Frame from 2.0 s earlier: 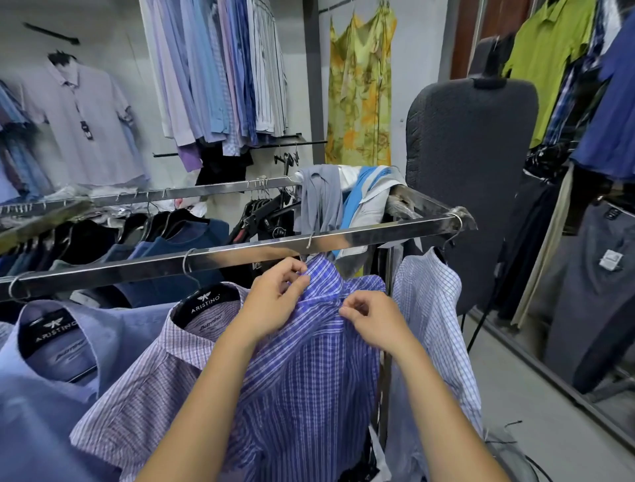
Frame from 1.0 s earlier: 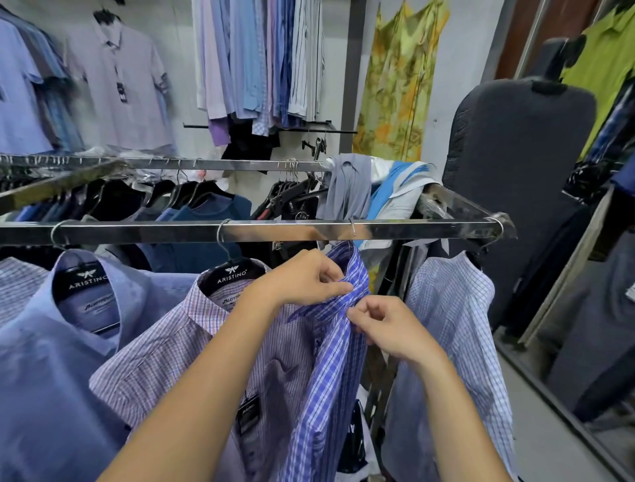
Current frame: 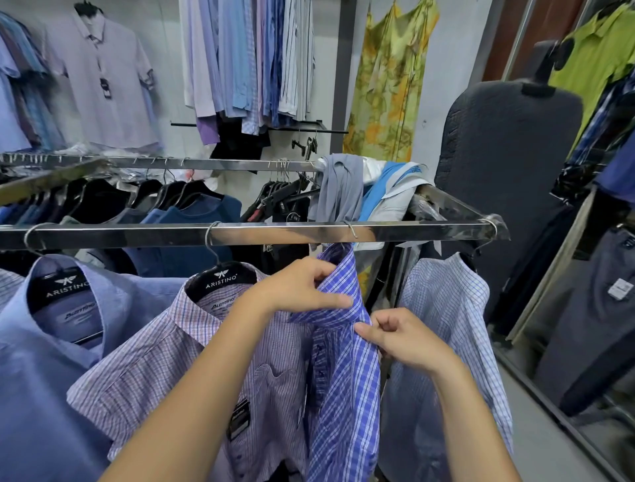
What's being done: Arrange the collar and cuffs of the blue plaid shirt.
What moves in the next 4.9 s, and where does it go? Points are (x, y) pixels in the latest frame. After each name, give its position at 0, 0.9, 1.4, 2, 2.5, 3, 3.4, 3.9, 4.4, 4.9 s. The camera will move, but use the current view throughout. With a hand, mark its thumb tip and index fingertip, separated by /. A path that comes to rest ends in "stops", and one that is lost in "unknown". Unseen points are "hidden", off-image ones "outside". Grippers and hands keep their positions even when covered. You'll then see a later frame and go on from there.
blue plaid shirt on a black hanger: (344, 383) (361, 385) (362, 386) (357, 376) (352, 380) (355, 380) (352, 381) (344, 390) stops
left hand: (353, 301)/(341, 299) (342, 264)/(342, 256) (341, 253)/(348, 256) (340, 244)/(348, 246) (329, 262)/(330, 267) (324, 284)/(324, 278) (324, 293)/(319, 283) (323, 296)/(330, 293) (323, 288)/(319, 283) (353, 330)/(352, 312)
right hand: (349, 323)/(374, 345) (375, 272)/(374, 284) (375, 279)/(380, 267) (378, 259)/(369, 277) (380, 274)/(373, 276) (370, 291)/(371, 298) (366, 327)/(369, 340) (369, 315)/(371, 333) (370, 321)/(376, 345) (366, 312)/(373, 326)

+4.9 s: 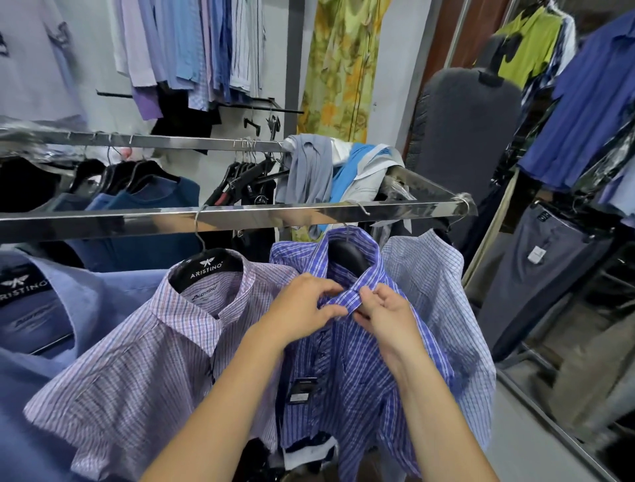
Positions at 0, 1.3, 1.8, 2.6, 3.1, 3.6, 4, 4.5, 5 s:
blue plaid shirt on a black hanger: (347, 368) (360, 353) (344, 353) (323, 358) (316, 347) (327, 348) (346, 346) (340, 344) (335, 347)
left hand: (350, 308)/(345, 291) (353, 284)/(354, 294) (349, 291)/(337, 289) (339, 283)/(331, 285) (304, 258)/(302, 253) (303, 258)/(303, 237) (306, 246)/(304, 244) (292, 242)/(294, 243) (295, 249)/(297, 248)
right hand: (361, 290)/(370, 302) (344, 232)/(347, 243) (344, 243)/(328, 240) (325, 247)/(319, 250) (325, 242)/(318, 240) (324, 238)/(311, 242) (319, 230)/(309, 242) (318, 237)/(310, 238) (319, 241)/(310, 255)

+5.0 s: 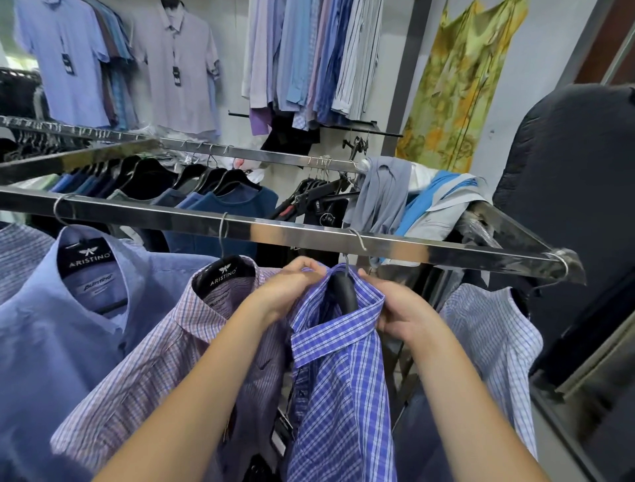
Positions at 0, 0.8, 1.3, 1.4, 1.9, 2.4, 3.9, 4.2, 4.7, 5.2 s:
blue plaid shirt on a black hanger: (342, 398) (349, 412) (341, 422) (345, 426) (328, 430) (331, 427) (352, 425) (358, 428) (344, 432) (336, 424)
left hand: (326, 274)/(327, 273) (325, 281)/(318, 278) (319, 293)/(305, 313) (320, 294)/(304, 315) (353, 320)/(343, 338) (349, 311)/(350, 324) (335, 293)/(332, 302) (336, 313)/(328, 317) (324, 319)/(324, 311) (316, 334)/(309, 324)
right hand: (353, 271)/(343, 284) (365, 278)/(372, 290) (370, 298)/(384, 324) (379, 295)/(388, 322) (353, 304)/(348, 291) (349, 308)/(353, 287) (361, 319)/(367, 283) (363, 320)/(366, 286) (370, 370)/(347, 332) (340, 348)/(351, 345)

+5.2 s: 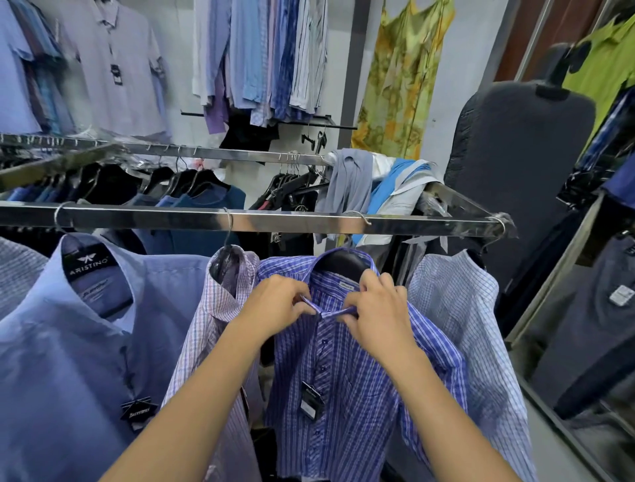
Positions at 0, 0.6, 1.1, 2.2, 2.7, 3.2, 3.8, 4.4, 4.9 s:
blue plaid shirt on a black hanger: (342, 378) (349, 376) (355, 377) (342, 380) (350, 399) (333, 388) (333, 390) (342, 392) (325, 392)
left hand: (315, 308)/(306, 301) (325, 320)/(333, 309) (340, 301)/(342, 301) (440, 389)/(434, 396) (450, 424)/(444, 426) (448, 450)/(435, 416) outside outside outside
right hand: (337, 316)/(346, 312) (354, 302)/(349, 292) (367, 295)/(363, 265) (442, 450)/(450, 468) outside outside outside outside outside

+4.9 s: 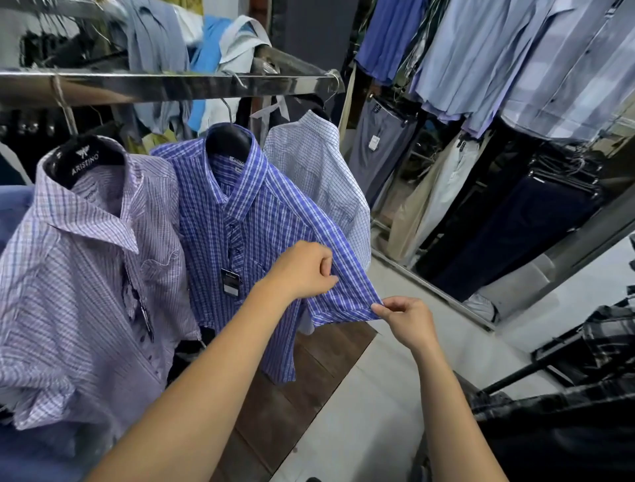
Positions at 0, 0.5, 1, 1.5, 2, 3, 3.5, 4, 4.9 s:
blue plaid shirt on a black hanger: (256, 253) (255, 255) (261, 261) (257, 250) (251, 247) (295, 222) (306, 212) (309, 207) (303, 209)
left hand: (333, 278)/(324, 277) (332, 241)/(337, 245) (345, 238)/(345, 237) (343, 233)/(343, 240) (319, 203)/(315, 185) (188, 165)/(185, 148) (203, 189)/(176, 157) (209, 186)/(203, 179) (210, 243)/(201, 234)
right hand: (371, 305)/(372, 310) (375, 306)/(377, 315) (343, 247)/(356, 269) (363, 300)/(376, 319) (342, 240)/(351, 243) (318, 165)/(309, 155) (339, 163)/(317, 148) (282, 149)/(274, 133) (213, 202)/(209, 194)

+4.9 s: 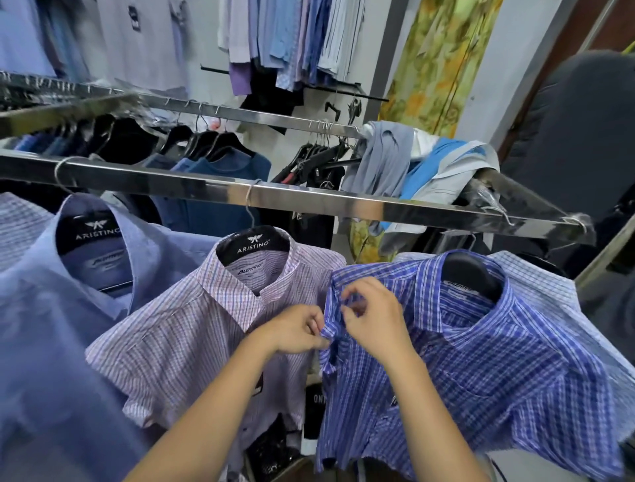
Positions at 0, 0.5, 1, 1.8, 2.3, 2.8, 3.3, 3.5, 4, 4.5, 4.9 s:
blue plaid shirt on a black hanger: (446, 373) (438, 369) (438, 376) (436, 371) (425, 367) (426, 365) (426, 362) (427, 363) (417, 361) (415, 371) (416, 369)
left hand: (325, 345)/(320, 333) (326, 335)/(314, 337) (320, 352)/(316, 340) (317, 371)/(313, 359) (305, 370)/(304, 352) (278, 363)/(277, 348) (289, 344)/(286, 360) (289, 323)/(319, 334) (275, 338)/(283, 329) (235, 323)/(241, 320) (220, 323)/(227, 318)
right hand: (344, 310)/(342, 301) (333, 342)/(342, 335) (331, 355)/(337, 338) (329, 369)/(334, 362) (338, 368)/(333, 359) (349, 383)/(357, 373) (331, 388)/(339, 380) (314, 386)/(320, 375) (324, 262)/(328, 242) (314, 277)/(321, 267) (316, 280)/(326, 267)

